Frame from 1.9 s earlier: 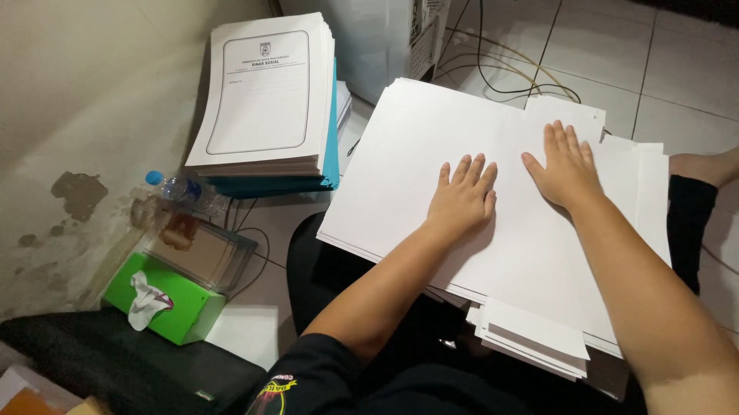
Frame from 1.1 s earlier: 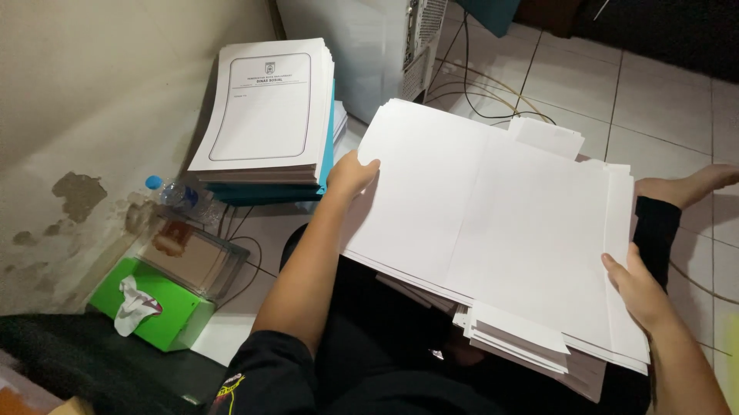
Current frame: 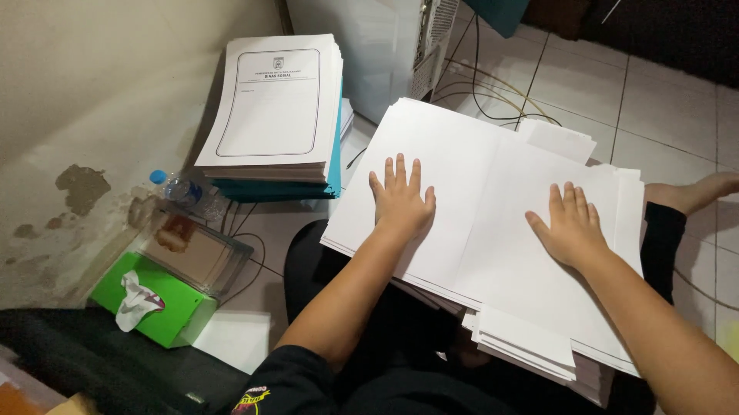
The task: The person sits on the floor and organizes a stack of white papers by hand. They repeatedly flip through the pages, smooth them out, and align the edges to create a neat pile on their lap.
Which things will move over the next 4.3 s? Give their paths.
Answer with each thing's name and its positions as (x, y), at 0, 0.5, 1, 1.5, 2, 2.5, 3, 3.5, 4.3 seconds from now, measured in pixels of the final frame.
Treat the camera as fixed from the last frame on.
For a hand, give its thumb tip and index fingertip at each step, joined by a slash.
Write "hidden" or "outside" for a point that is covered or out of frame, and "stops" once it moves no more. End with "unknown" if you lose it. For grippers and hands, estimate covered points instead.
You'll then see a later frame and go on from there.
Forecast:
white folder with printed cover: (274, 100) (274, 100) (274, 100) (274, 100) (272, 102) (271, 103) (272, 103) (302, 136) (565, 244)
left hand: (431, 189)/(416, 160) (429, 188)/(415, 160) (428, 188)/(415, 164) (428, 189)/(415, 165) (335, 147)/(317, 145) (321, 167)/(312, 153) (320, 145)/(320, 145) (347, 179)/(361, 153) (474, 215)/(483, 203)
right hand: (529, 213)/(556, 186) (515, 164)/(543, 150) (457, 188)/(475, 165) (456, 177)/(486, 161) (431, 187)/(440, 165) (432, 188)/(437, 167) (432, 188)/(433, 167) (437, 174)/(432, 167) (629, 294)/(657, 264)

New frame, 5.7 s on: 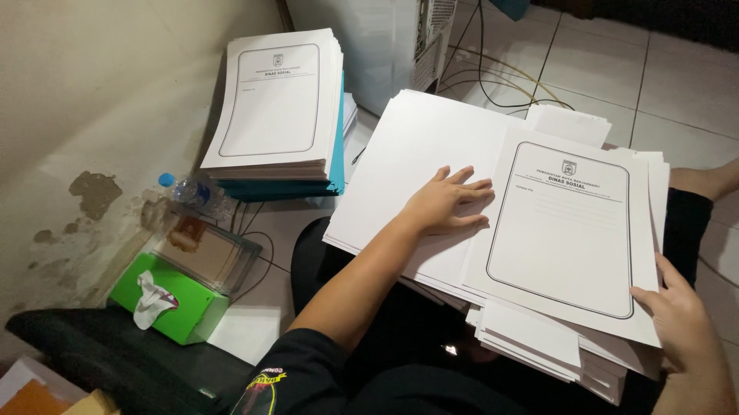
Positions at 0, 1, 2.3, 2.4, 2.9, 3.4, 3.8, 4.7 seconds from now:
white folder with printed cover: (562, 231) (560, 230) (560, 230) (560, 229) (559, 232) (569, 207) (562, 171) (492, 222)
left hand: (486, 222)/(491, 197) (485, 221)/(493, 197) (485, 221)/(492, 199) (484, 221)/(492, 201) (485, 222)/(492, 200) (483, 216)/(495, 198) (482, 213)/(494, 193) (494, 195)/(495, 172)
right hand: (636, 288)/(650, 252) (634, 292)/(656, 258) (637, 287)/(649, 249) (631, 284)/(645, 251) (641, 282)/(657, 255) (614, 226)/(601, 215) (525, 210)/(518, 183) (456, 240)/(464, 208)

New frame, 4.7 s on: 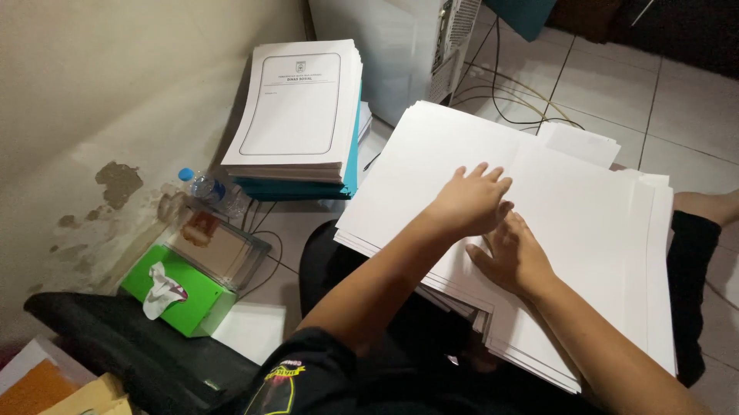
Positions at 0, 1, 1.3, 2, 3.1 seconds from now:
left hand: (506, 204)/(508, 182) (521, 191)/(518, 193) (521, 191)/(518, 192) (515, 193)/(512, 193) (511, 191)/(514, 188)
right hand: (466, 247)/(475, 216) (629, 343)/(623, 300) (634, 351)/(631, 309) (600, 293)/(634, 267) (567, 247)/(598, 219)

